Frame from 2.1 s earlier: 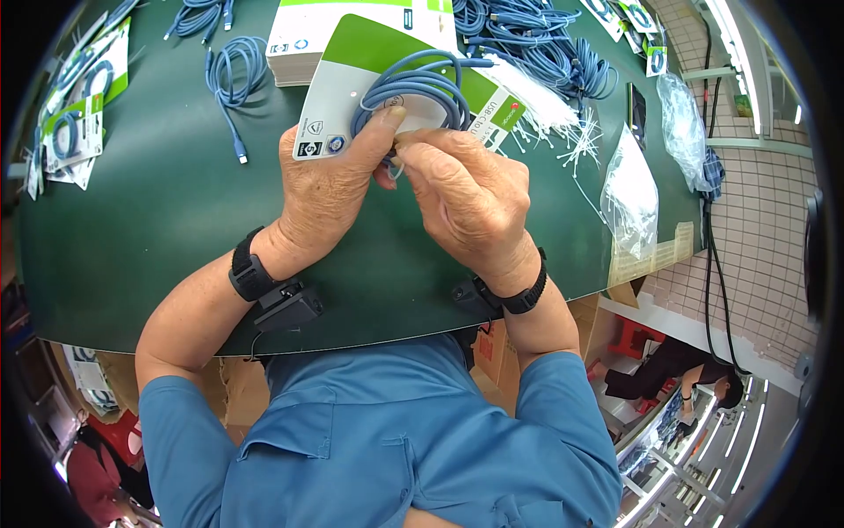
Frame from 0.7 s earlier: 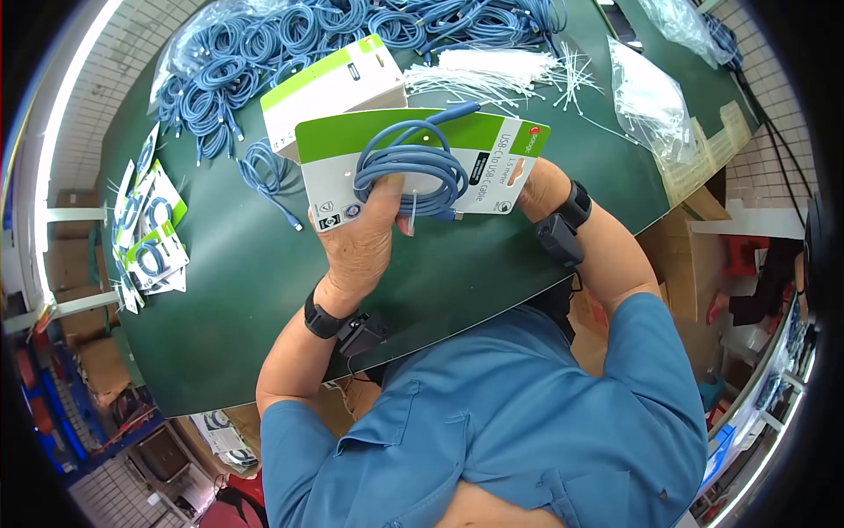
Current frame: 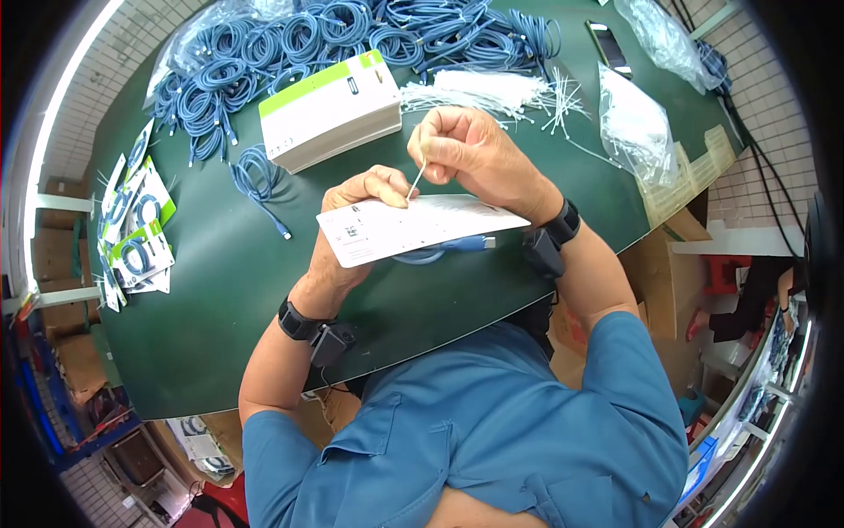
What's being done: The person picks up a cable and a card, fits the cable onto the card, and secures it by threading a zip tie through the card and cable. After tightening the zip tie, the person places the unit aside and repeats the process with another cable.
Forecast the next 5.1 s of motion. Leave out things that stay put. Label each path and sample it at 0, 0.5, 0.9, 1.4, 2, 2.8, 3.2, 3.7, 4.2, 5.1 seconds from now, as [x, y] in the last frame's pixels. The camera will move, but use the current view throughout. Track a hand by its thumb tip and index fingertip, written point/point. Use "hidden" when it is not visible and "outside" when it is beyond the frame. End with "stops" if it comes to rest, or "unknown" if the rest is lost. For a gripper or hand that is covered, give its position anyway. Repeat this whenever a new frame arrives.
green and white packaging card: [419, 227] [378, 147] [394, 134] [410, 183] [392, 185] [374, 178] [376, 176] [378, 170] stops
coiled blue USB cable: [429, 251] [364, 152] [378, 136] [383, 197] stops
white zip tie: [417, 181] [398, 173] [384, 168] [391, 218] [390, 211] [385, 203] stops
left hand: [407, 216]/[402, 203] [376, 175]/[368, 152] [342, 158]/[309, 131] [363, 191]/[369, 142] [367, 189]/[372, 151] [364, 191]/[365, 180] [368, 190]/[362, 183] [364, 192]/[363, 179] [365, 194]/[364, 180] [366, 194]/[370, 177]
right hand: [420, 150]/[429, 155] [449, 97]/[443, 101] [435, 119]/[438, 104] [417, 166]/[418, 149] [389, 191]/[378, 158] [396, 183]/[388, 165] [396, 187]/[389, 167] [397, 186]/[392, 168] [396, 189]/[394, 170] [398, 187]/[400, 170]

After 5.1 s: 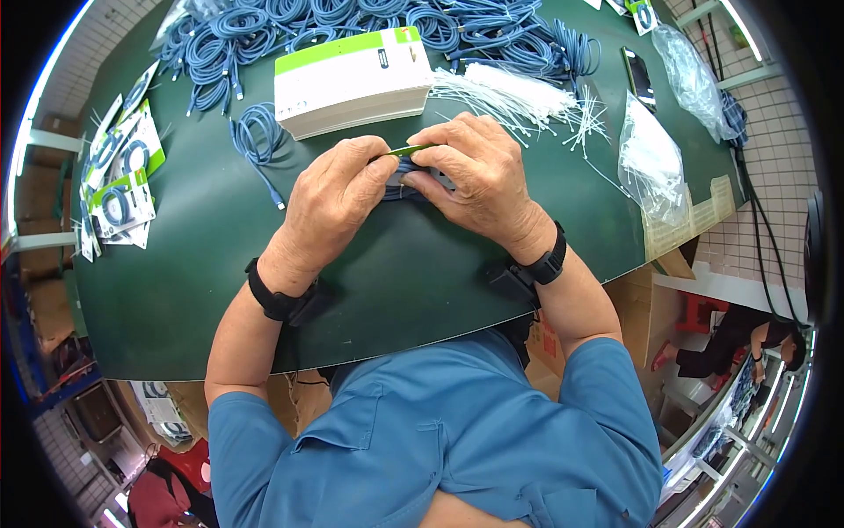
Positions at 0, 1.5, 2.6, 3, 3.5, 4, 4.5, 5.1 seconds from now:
green and white packaging card: [402, 156] [461, 221] [456, 214] [455, 215] [454, 217] [453, 213] stops
coiled blue USB cable: [400, 178] [447, 234] [443, 225] stops
white zip tie: [401, 190] [453, 197] [448, 187] [448, 190] [448, 193] [446, 197] [444, 200] [435, 224]
white zip tie: hidden [471, 141] [458, 135] [442, 132] [449, 149] [436, 158] [431, 166] [434, 241]
left hand: [380, 177]/[390, 160] [415, 227]/[430, 218] [407, 224]/[420, 211] unknown
right hand: [415, 176]/[424, 159] [464, 120]/[462, 124] [455, 143]/[447, 138] [446, 142]/[448, 153] [446, 142]/[442, 148] [434, 154]/[431, 156] [425, 170]/[425, 172] [428, 191]/[421, 195]

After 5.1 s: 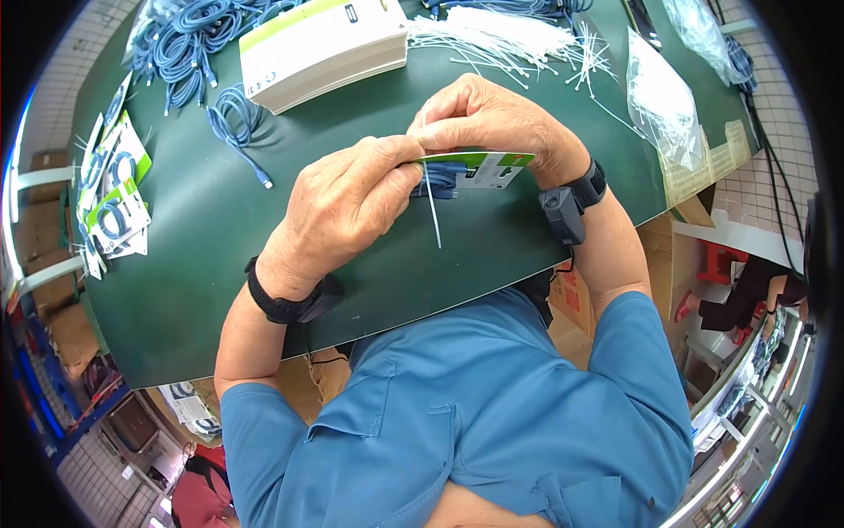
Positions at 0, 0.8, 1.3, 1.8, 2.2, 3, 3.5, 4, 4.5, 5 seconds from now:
green and white packaging card: [440, 164] [432, 184] [410, 182] [418, 191] [423, 197] [422, 200] [423, 203] [420, 203] [415, 199] [391, 183]
coiled blue USB cable: [435, 181] [423, 197] [399, 184] [406, 185] [413, 191] [414, 198] [415, 200] [409, 202] [405, 200] [384, 182]
white zip tie: [428, 179] [418, 214] [415, 211] [424, 210] [429, 217] [429, 225] [431, 227] [425, 228] [421, 225] [405, 211]
white zip tie: [431, 198] [424, 150] [395, 112] [399, 124] [396, 125] [395, 124] [396, 123] [388, 144] [396, 159] [382, 150]
left hand: [401, 175]/[409, 166] [396, 180]/[403, 173] [375, 166]/[374, 147] [380, 166]/[375, 153] [386, 173]/[383, 156] [390, 177]/[391, 162] [391, 181]/[393, 167] [387, 179]/[388, 164] [386, 176]/[390, 161] [359, 162]/[365, 145]
right hand: [417, 144]/[411, 149] [416, 140]/[405, 137] [407, 125]/[397, 108] [393, 135]/[400, 122] [385, 135]/[400, 123] [389, 132]/[403, 122] [387, 134]/[400, 126] [401, 138]/[384, 126] [423, 178]/[394, 172] [403, 168]/[390, 169]

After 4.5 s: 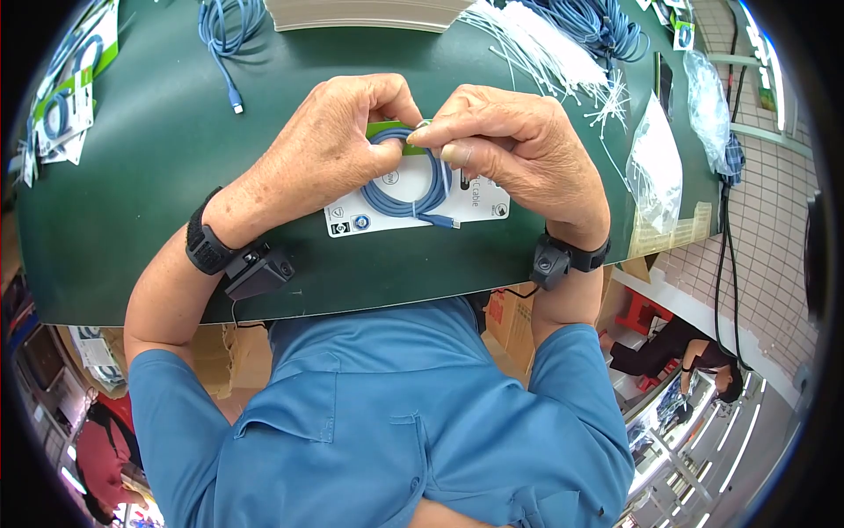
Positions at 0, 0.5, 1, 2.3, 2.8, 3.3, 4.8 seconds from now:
green and white packaging card: [417, 178] [404, 152] [399, 147] [389, 161] [396, 154] [447, 147] [451, 189]
coiled blue USB cable: [405, 176] [395, 148] [391, 143] [393, 159] [387, 157] [401, 152] [412, 190]
white zip tie: [414, 210] [409, 189] [405, 185] [411, 196] [410, 193] [420, 213] [421, 239]
white zip tie: [425, 127] [420, 111] [420, 107] [408, 108] [403, 106] [396, 103] [414, 143]
left hand: [393, 142]/[401, 126] [374, 114]/[387, 98] [366, 112]/[380, 94] [384, 118]/[391, 97] [378, 115]/[388, 95] [369, 109]/[392, 79] [381, 153]/[419, 125]
right hand: [446, 159]/[418, 140] [432, 141]/[429, 137] [434, 130]/[445, 131] [428, 141]/[400, 121] [420, 134]/[421, 133] [477, 87]/[454, 53] [427, 120]/[442, 106]

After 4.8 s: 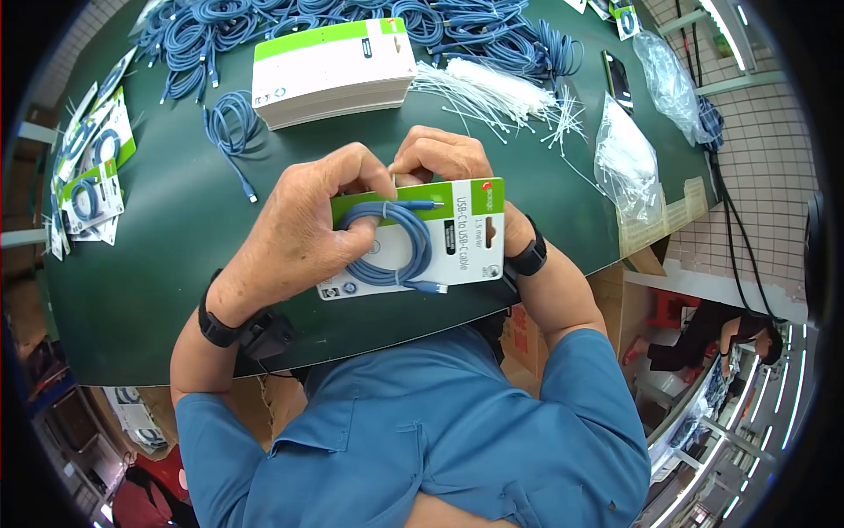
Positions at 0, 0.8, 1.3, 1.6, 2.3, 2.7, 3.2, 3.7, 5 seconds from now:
green and white packaging card: [411, 238] [407, 237] [409, 214] [411, 211] [380, 111] [393, 135] [382, 147] [382, 151] [401, 141]
coiled blue USB cable: [384, 244] [385, 238] [397, 230] [402, 222] [367, 146] [382, 160] [384, 174] [386, 179] [398, 152]
white zip tie: [397, 277] [387, 254] [392, 222] [395, 204] [403, 154] hidden hidden hidden hidden
white zip tie: [385, 209] [386, 198] [393, 181] [388, 188] [328, 137] [343, 146] hidden hidden hidden
left hand: [358, 222]/[379, 198] [378, 243]/[395, 204] [367, 228]/[389, 215] [371, 222]/[389, 211] [345, 146]/[332, 92] [360, 149]/[345, 102] [386, 156]/[386, 107] [389, 157]/[395, 131] [415, 202]/[428, 193]
right hand: [390, 189]/[400, 175] [406, 174]/[399, 173] [415, 167]/[409, 169] [410, 176]/[407, 175] [461, 115]/[432, 104] [401, 150]/[395, 113] [397, 143]/[394, 119] [388, 158]/[389, 126] [414, 128]/[413, 116]

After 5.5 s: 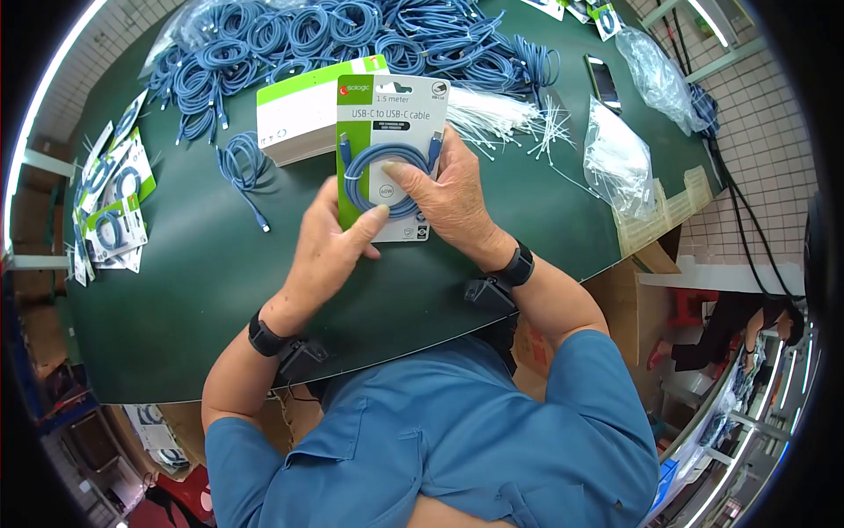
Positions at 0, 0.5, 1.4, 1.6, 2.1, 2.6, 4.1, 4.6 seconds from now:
green and white packaging card: [390, 158] [385, 174] [381, 177] [365, 176] [378, 177] [390, 161] [399, 186] [398, 185]
coiled blue USB cable: [388, 181] [374, 194] [368, 197] [354, 191] [383, 196] [396, 169] [396, 192] [395, 194]
white zip tie: [419, 202] [406, 189] [383, 167] [379, 201] [380, 174] [381, 140] [399, 161] [395, 164]
left hand: [386, 210]/[372, 179] [353, 204]/[349, 194] [361, 210]/[360, 203] [340, 206]/[333, 195] [376, 175]/[349, 114] [380, 155]/[367, 120] [388, 177]/[386, 149] [386, 173]/[384, 148]
right hand: [389, 161]/[401, 129] [405, 151]/[437, 94] [395, 175]/[385, 160] [396, 167]/[391, 139] [395, 197]/[383, 137] [416, 160]/[414, 118] [422, 164]/[408, 156] [413, 164]/[402, 157]

